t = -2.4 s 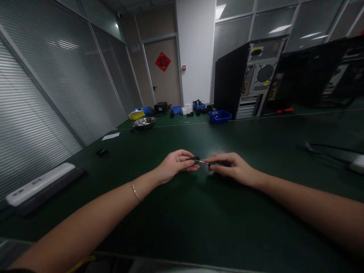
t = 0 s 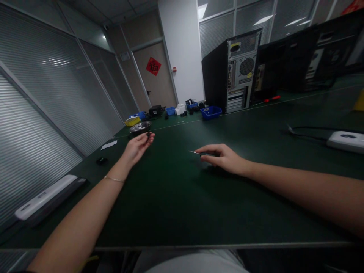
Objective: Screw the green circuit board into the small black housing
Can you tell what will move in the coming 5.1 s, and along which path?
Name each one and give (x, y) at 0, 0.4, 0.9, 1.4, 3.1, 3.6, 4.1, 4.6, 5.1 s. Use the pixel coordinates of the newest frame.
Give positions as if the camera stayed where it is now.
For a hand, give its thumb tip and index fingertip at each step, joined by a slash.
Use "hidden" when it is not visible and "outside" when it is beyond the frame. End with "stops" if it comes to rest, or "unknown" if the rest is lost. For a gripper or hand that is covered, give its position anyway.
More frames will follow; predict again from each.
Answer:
small black housing: (148, 135) (94, 152) (100, 147) hidden (150, 140) (121, 148) (95, 156) (148, 144) (187, 159)
left hand: (147, 137)/(149, 133) (93, 142)/(96, 141) (95, 143)/(98, 142) unknown
right hand: (202, 158)/(194, 153) (203, 157)/(195, 152) (204, 156)/(196, 150) (204, 157)/(197, 152) (201, 167)/(194, 161) (202, 168)/(194, 161) (202, 168)/(194, 162) (201, 168)/(194, 162) (199, 164)/(197, 162)

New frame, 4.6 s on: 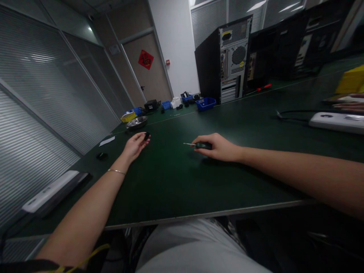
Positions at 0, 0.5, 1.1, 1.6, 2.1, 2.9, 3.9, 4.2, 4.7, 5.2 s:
small black housing: (146, 136) (183, 146) (181, 145) (182, 149) (181, 147) (182, 149) (179, 144) (181, 147) stops
left hand: (143, 136)/(144, 133) (182, 148)/(184, 144) (182, 148)/(183, 143) (185, 150)/(186, 146) (183, 149)/(185, 143) (184, 151)/(187, 145) (181, 147)/(180, 138) (183, 149)/(185, 139) (182, 145)/(187, 140) (184, 147)/(188, 142)

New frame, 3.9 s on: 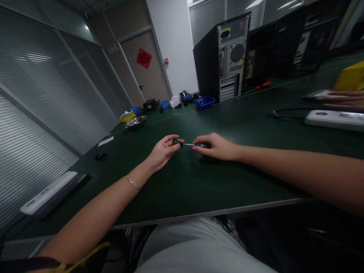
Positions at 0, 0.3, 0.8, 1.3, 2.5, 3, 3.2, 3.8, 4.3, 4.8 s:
small green circuit board: hidden hidden (182, 144) hidden (182, 145) (182, 144) (183, 145) (182, 146) (195, 152) hidden
left hand: (180, 146)/(179, 137) (182, 149)/(184, 138) (181, 144)/(186, 140) (183, 146)/(187, 141) (180, 144)/(186, 142) (181, 144)/(187, 141) (183, 145)/(187, 141) (182, 149)/(186, 143) (184, 154)/(188, 147) (184, 153)/(188, 146)

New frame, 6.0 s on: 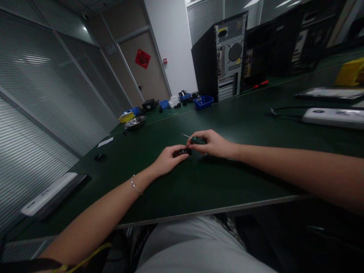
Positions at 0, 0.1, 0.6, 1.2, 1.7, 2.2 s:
small black housing: (183, 152) (183, 152) (182, 151) (181, 152) (134, 126) (76, 155)
left hand: (188, 156)/(192, 149) (188, 156)/(193, 150) (189, 157)/(192, 148) (188, 155)/(194, 150) (136, 126)/(138, 122) (82, 137)/(84, 134)

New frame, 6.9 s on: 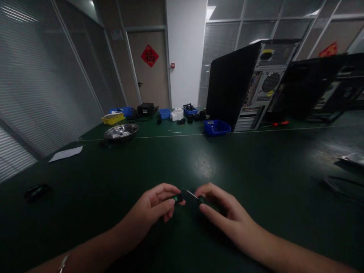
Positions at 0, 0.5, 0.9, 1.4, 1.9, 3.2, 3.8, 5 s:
green-handled screwdriver: (201, 199) (199, 197) (200, 202) (199, 205) (200, 208) (199, 204) (199, 205) (198, 208)
left hand: (179, 197)/(183, 191) (175, 197)/(182, 195) (172, 194)/(180, 191) (176, 200)/(180, 193) (175, 202)/(181, 199) (172, 198)/(179, 190) (173, 199)/(180, 192) (173, 202)/(181, 196)
right hand: (200, 202)/(193, 198) (199, 203)/(188, 194) (200, 207)/(189, 198) (198, 212)/(187, 202) (199, 211)/(187, 206) (198, 209)/(190, 200) (199, 209)/(191, 201) (198, 211)/(189, 205)

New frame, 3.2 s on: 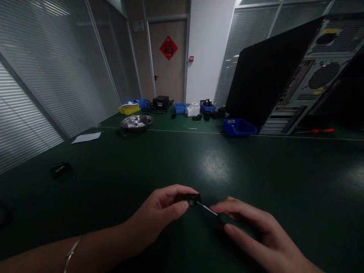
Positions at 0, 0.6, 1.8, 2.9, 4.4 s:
green-handled screwdriver: (224, 218) (223, 219) (223, 224) (228, 205) (213, 199)
small black housing: (189, 199) (188, 201) (189, 209) (191, 223) (185, 189)
left hand: (190, 205)/(197, 196) (191, 206)/(199, 198) (191, 210)/(201, 204) (183, 222)/(204, 216) (185, 195)/(191, 184)
right hand: (223, 225)/(211, 210) (223, 225)/(211, 212) (223, 227)/(211, 218) (232, 210)/(217, 197) (203, 202)/(198, 204)

